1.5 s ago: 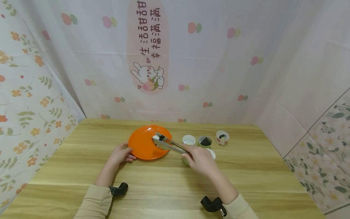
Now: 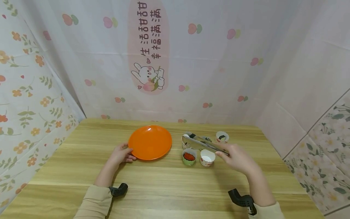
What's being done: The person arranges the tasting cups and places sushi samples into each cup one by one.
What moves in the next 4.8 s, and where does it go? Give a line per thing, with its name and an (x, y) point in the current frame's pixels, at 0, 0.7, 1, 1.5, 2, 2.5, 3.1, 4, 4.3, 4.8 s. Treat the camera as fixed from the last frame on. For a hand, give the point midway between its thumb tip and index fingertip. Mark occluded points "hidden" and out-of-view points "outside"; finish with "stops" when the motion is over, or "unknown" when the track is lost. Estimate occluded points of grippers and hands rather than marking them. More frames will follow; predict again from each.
metal tongs: (203, 144) (216, 147) (220, 148) (223, 151) (223, 154) (221, 154) (220, 152) (222, 146) (224, 142) (229, 138)
white rice ball with seaweed strip: (187, 138) (200, 141) (203, 142) (205, 147) (207, 152) (205, 155) stops
right hand: (216, 150) (229, 151) (232, 153) (235, 156) (236, 158) (235, 159) (235, 158) (234, 152) (235, 148) (240, 145)

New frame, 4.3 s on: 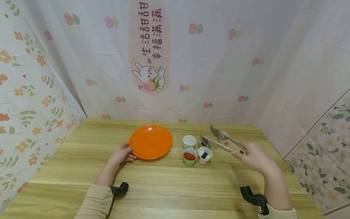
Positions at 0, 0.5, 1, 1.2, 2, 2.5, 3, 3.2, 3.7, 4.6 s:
metal tongs: (225, 142) (230, 137) (234, 135) (236, 133) (243, 134) (244, 135) (244, 139) (243, 141) stops
right hand: (236, 148) (240, 144) (244, 142) (246, 141) (252, 141) (254, 143) (253, 146) (252, 148) (252, 151) (251, 153)

